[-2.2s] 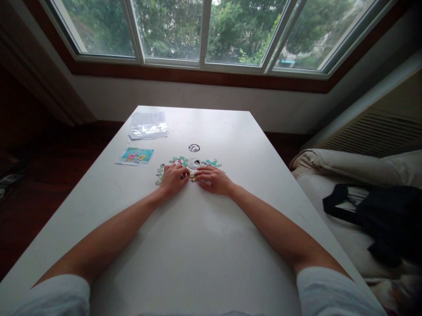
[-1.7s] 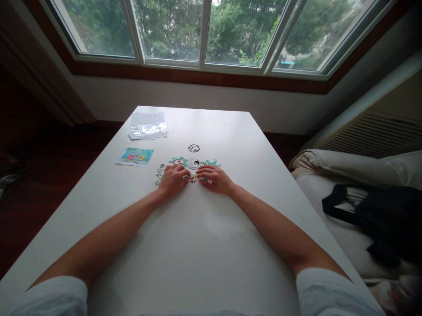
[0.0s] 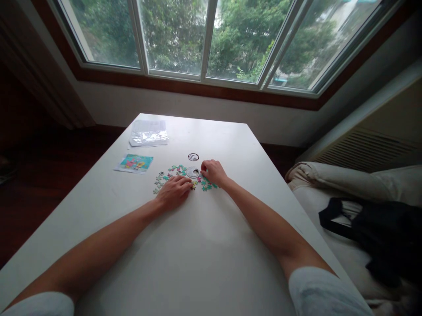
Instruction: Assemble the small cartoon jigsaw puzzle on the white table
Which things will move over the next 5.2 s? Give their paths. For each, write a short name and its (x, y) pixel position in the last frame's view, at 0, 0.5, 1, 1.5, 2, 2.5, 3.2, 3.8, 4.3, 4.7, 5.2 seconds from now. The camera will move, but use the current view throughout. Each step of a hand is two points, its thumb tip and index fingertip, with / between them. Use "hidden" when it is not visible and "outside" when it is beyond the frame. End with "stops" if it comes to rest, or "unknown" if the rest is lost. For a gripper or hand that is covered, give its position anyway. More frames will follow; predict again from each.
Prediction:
yellow and teal puzzle piece: (202, 171) (198, 180) (194, 184) (194, 184) (194, 184) (193, 189) stops
right hand: (203, 172)/(203, 171) (199, 181)/(196, 179) (196, 184)/(194, 184) (196, 183)/(195, 184) (196, 184)/(194, 184) (206, 178)/(204, 178) (206, 189)/(202, 188) (205, 187)/(203, 186) (203, 188)/(201, 184) (202, 190)/(201, 187) (200, 189)/(198, 187)

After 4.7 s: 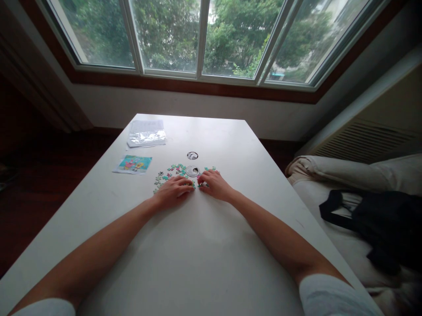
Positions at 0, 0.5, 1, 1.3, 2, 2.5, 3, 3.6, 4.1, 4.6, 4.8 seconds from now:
left hand: (189, 192)/(195, 192) (188, 193)/(196, 190) (188, 192)/(196, 190) (188, 192)/(195, 191) (188, 193)/(196, 189) (189, 195)/(197, 190) (187, 186)/(189, 174) (185, 184)/(189, 182) (188, 188)/(193, 183) (190, 193)/(193, 192) (189, 192)/(195, 191)
right hand: (201, 188)/(200, 185) (199, 187)/(197, 186) (197, 188)/(196, 186) (197, 187)/(196, 186) (199, 184)/(195, 186) (210, 172)/(207, 172) (210, 173)/(206, 173) (208, 175)/(204, 174) (198, 180)/(194, 179) (199, 183)/(199, 182) (199, 182)/(198, 178)

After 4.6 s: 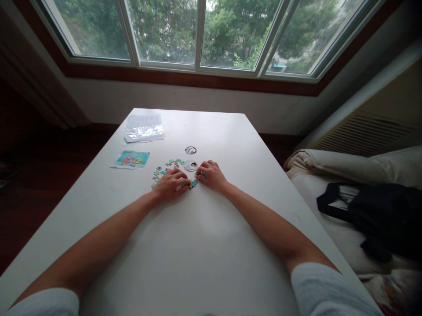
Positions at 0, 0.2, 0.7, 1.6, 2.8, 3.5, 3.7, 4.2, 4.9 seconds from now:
left hand: (188, 186)/(191, 186) (187, 186)/(193, 185) (188, 189)/(194, 187) (187, 186)/(193, 186) (186, 186)/(194, 186) (187, 186)/(194, 185) (187, 187)/(194, 184) (190, 196)/(198, 183) (186, 184)/(191, 183)
right hand: (196, 177)/(197, 176) (197, 176)/(196, 173) (198, 177)/(197, 174) (197, 176)/(193, 174) (195, 178)/(193, 176) (199, 172)/(199, 168) (210, 162)/(209, 161) (215, 165)/(211, 165) (212, 167)/(209, 167)

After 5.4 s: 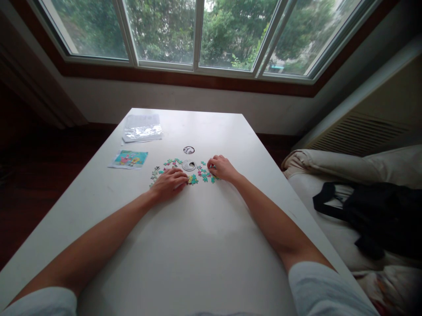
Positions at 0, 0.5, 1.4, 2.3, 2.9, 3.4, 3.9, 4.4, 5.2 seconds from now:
green patterned puzzle piece: hidden hidden (207, 168) (205, 167) (191, 174) (186, 176) (184, 178) stops
left hand: (184, 184)/(190, 182) (181, 177)/(184, 178) (179, 176)/(181, 177) (179, 177)/(182, 178) (185, 180)/(185, 176) (177, 176)/(182, 170) (180, 180)/(183, 176) (181, 180)/(184, 176) (183, 181)/(184, 179)
right hand: (211, 169)/(208, 168) (210, 169)/(210, 166) (210, 169)/(207, 167) (207, 169)/(205, 168) (192, 177)/(192, 174) (192, 179)/(190, 176) (192, 181)/(193, 178) stops

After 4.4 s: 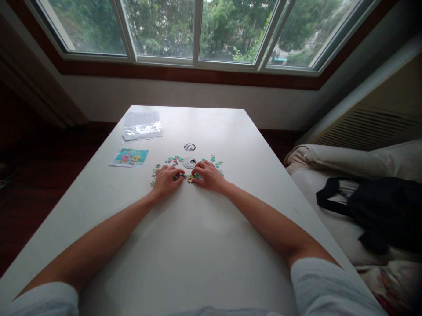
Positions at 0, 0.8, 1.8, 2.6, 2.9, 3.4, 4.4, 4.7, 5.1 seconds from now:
left hand: (182, 177)/(185, 174) (184, 179)/(185, 177) (165, 166)/(170, 166) (174, 189)/(169, 188) (174, 188)/(172, 187) (167, 172)/(169, 170) (159, 162)/(160, 162) (160, 164)/(162, 162) (165, 166)/(167, 165)
right hand: (192, 180)/(193, 176) (194, 181)/(194, 176) (193, 183)/(190, 179) (194, 180)/(190, 177) (194, 180)/(191, 176) (194, 180)/(191, 176) (191, 185)/(188, 181) (191, 184)/(188, 181) (203, 164)/(201, 164)

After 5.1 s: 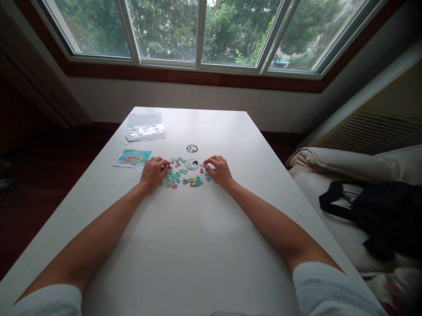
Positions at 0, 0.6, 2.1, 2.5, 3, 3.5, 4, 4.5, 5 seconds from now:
multicolored puzzle piece: hidden (176, 165) (176, 168) (180, 168) (187, 175) (190, 178) stops
left hand: (167, 167)/(170, 166) (175, 172)/(178, 165) (176, 171)/(179, 168) (178, 170)/(181, 166) (190, 177)/(186, 171) (187, 184)/(190, 186) stops
right hand: (205, 166)/(204, 165) (206, 167)/(204, 163) (207, 165)/(203, 163) (209, 162)/(205, 161) (194, 182)/(190, 179) (199, 177)/(198, 178) (197, 185)/(197, 188) (195, 185)/(195, 187) (194, 187)/(194, 188)

